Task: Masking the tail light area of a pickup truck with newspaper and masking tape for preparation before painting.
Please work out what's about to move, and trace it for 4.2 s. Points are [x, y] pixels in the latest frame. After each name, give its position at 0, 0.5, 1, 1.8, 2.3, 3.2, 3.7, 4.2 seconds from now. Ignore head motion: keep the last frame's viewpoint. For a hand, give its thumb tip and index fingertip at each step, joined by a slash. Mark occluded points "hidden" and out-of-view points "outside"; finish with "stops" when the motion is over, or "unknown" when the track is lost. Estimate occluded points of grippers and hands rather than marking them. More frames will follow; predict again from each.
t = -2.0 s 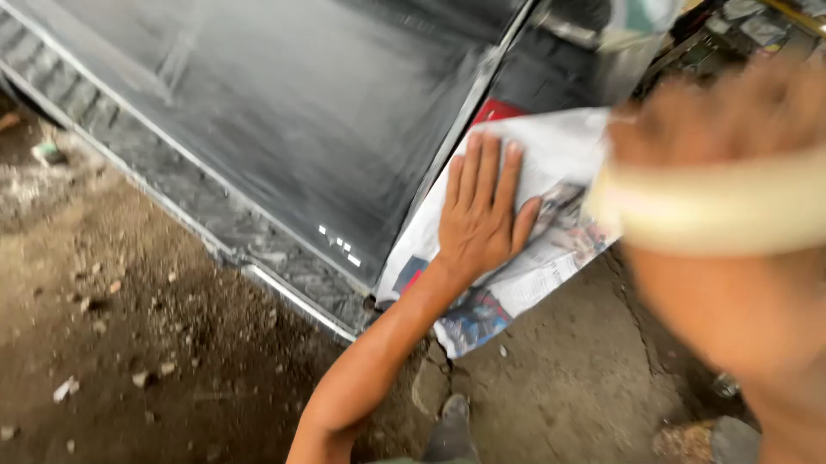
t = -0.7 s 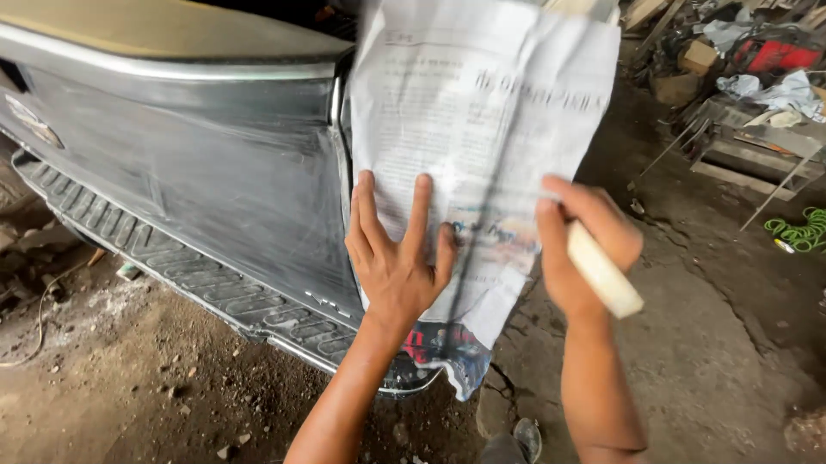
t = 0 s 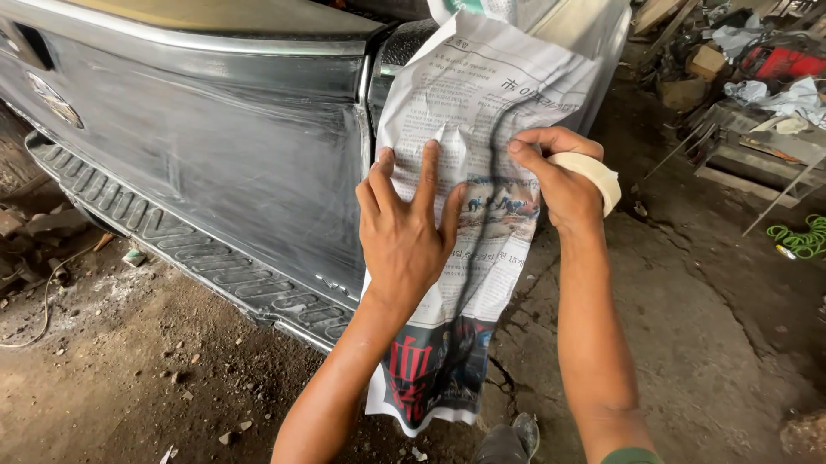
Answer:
large newspaper sheet with red and black print: [478, 219] [461, 202] [452, 305] [417, 373] [411, 381] [397, 417] [477, 387] [467, 386]
roll of masking tape: [587, 178] [604, 182] [642, 240] [588, 316] [549, 317] [538, 336] [604, 337] [573, 345]
left hand: [460, 188]/[428, 141] [400, 156]/[370, 126] [401, 218]/[409, 207] [434, 285]/[431, 262] [428, 290]/[430, 279] [424, 340]/[417, 316] [380, 336]/[383, 317] [418, 348]/[408, 338]
right hand: [512, 148]/[517, 139] [529, 152]/[536, 138] [563, 236]/[566, 204] [491, 284]/[486, 252] [453, 295]/[454, 282] [450, 339]/[453, 332] [504, 343]/[503, 335] [482, 354]/[481, 346]

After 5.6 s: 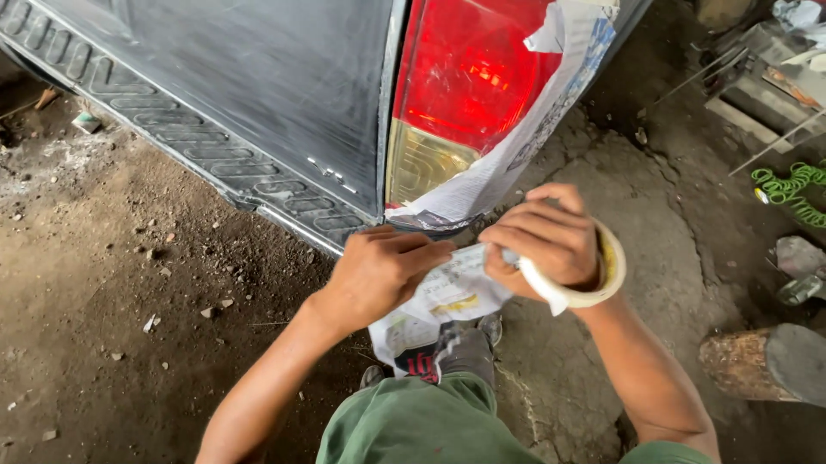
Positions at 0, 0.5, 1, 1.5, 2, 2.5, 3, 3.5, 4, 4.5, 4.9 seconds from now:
large newspaper sheet with red and black print: [439, 303] [398, 270] [355, 228] [272, 99] [226, 80] [207, 75] [192, 77] [190, 71] [188, 61] [172, 68] [166, 81]
roll of masking tape: [574, 264] [510, 301] [570, 106] [545, 42] [483, 111] [404, 94] [388, 112] [403, 132] [419, 147] [402, 159] [399, 164]
left hand: [429, 268]/[447, 250] [382, 214]/[388, 210] [333, 239]/[334, 201] [159, 34]/outside [267, 2]/outside [267, 2]/outside [263, 1]/outside [271, 31]/outside [271, 40]/[224, 4] [275, 51]/[222, 11] [283, 68]/[240, 26]
right hand: [493, 236]/[492, 239] [438, 290]/[419, 271] [445, 141]/[452, 128] [415, 41]/[421, 29] [399, 79]/[418, 76] [353, 14]/[372, 20] [350, 28]/[363, 38] [360, 61]/[379, 70] [363, 88]/[390, 100] [351, 95]/[374, 96] [351, 106]/[366, 103]

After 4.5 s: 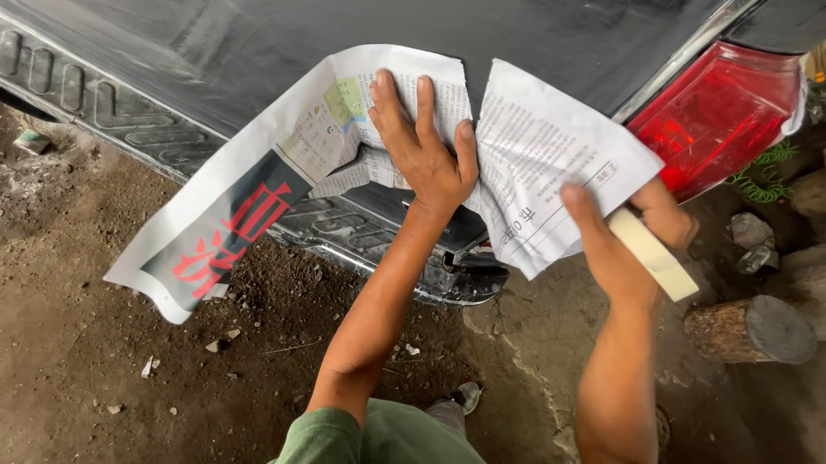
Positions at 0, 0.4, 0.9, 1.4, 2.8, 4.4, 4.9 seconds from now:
large newspaper sheet with red and black print: [348, 142] [331, 152] [329, 173] [348, 188] [446, 315] [625, 350] [622, 351]
small newspaper piece with yellow ad: hidden hidden hidden [604, 227] outside hidden hidden
roll of masking tape: [652, 254] [632, 253] [613, 289] [623, 335] hidden hidden hidden
left hand: [462, 124]/[420, 85] [455, 136]/[420, 95] [459, 142]/[419, 102] [452, 139]/[428, 114] [506, 322]/[497, 300] [616, 326]/[575, 281] [614, 326]/[571, 287]
right hand: [574, 181]/[593, 181] [560, 187]/[572, 183] [538, 233]/[572, 204] [581, 270]/[587, 270] outside unknown

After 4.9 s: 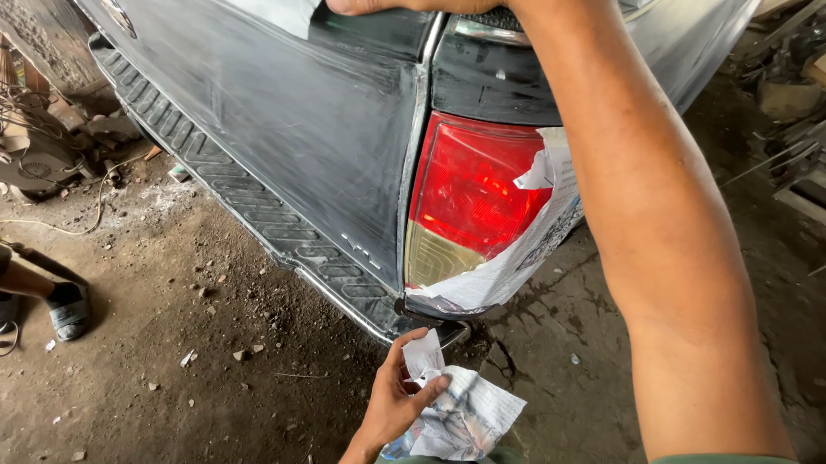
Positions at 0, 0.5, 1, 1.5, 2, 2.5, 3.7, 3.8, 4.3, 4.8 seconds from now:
large newspaper sheet with red and black print: [458, 412] [455, 414] [440, 325] [491, 239] [489, 222] [501, 227] [559, 211] [549, 208] [508, 212] [536, 216]
roll of masking tape: hidden hidden [568, 324] [727, 172] [704, 171] [671, 185] [656, 131] [656, 142] [663, 134] [666, 116]
left hand: [450, 380]/[428, 333] [441, 379]/[419, 331] [422, 302]/[388, 272] [511, 225]/[482, 174] [518, 238]/[472, 175] [528, 236]/[474, 180] [642, 162]/[638, 117] [633, 161]/[631, 146] [611, 159]/[601, 137] [601, 178]/[586, 117]

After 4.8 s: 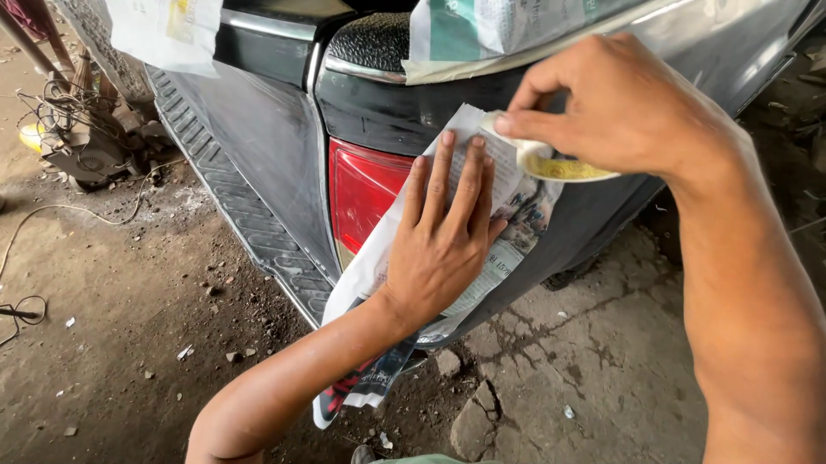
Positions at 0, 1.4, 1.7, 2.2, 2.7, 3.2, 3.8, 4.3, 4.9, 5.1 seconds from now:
large newspaper sheet with red and black print: [432, 251] [436, 251] [447, 237] [453, 247] [454, 256] [448, 245] [494, 260] [468, 258] [422, 326] [422, 321]
roll of masking tape: [568, 162] [542, 165] [580, 153] [628, 184] [598, 187] [594, 168] [616, 265] [584, 302] [608, 303] [619, 304]
left hand: [503, 220]/[481, 156] [502, 192]/[478, 157] [504, 196]/[493, 149] [502, 204]/[487, 159] [521, 199]/[494, 151] [569, 205]/[574, 138] [533, 193]/[516, 148] [468, 123]/[452, 135] [632, 209]/[618, 195] [666, 324]/[651, 303]
right hand: [514, 128]/[522, 122] [536, 199]/[558, 130] [598, 201]/[617, 143] [612, 197]/[598, 173] [576, 181]/[565, 165] [569, 161]/[574, 158] [622, 245]/[620, 230] [581, 293]/[579, 276] unknown

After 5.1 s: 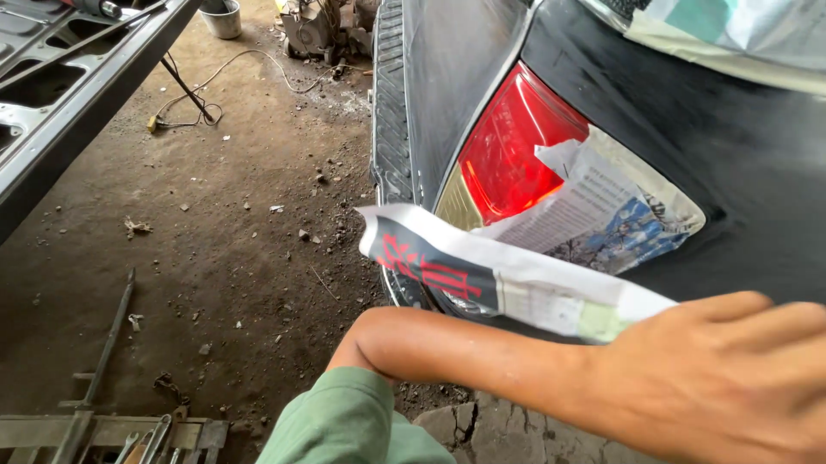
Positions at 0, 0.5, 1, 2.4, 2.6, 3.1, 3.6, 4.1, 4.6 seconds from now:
large newspaper sheet with red and black print: [503, 277] [457, 301] [385, 233] [358, 276] stops
roll of masking tape: [700, 431] [756, 449] [517, 279] [470, 373] [468, 372] [456, 360] [458, 373] [457, 374] [457, 382]
left hand: [778, 445]/[775, 410] [568, 334]/[563, 318] [378, 174]/[388, 168] [332, 190]/[345, 190] [332, 189]/[344, 190] [331, 190]/[345, 189] [330, 193]/[343, 194] [332, 193]/[348, 194] [337, 191]/[353, 189]
right hand: [799, 460]/[805, 428] [631, 395]/[661, 372] [446, 247]/[458, 244] [416, 313]/[434, 314] [413, 312]/[433, 314] [406, 306]/[425, 304] [409, 313]/[428, 314] [413, 313]/[432, 309] [419, 317]/[436, 315]

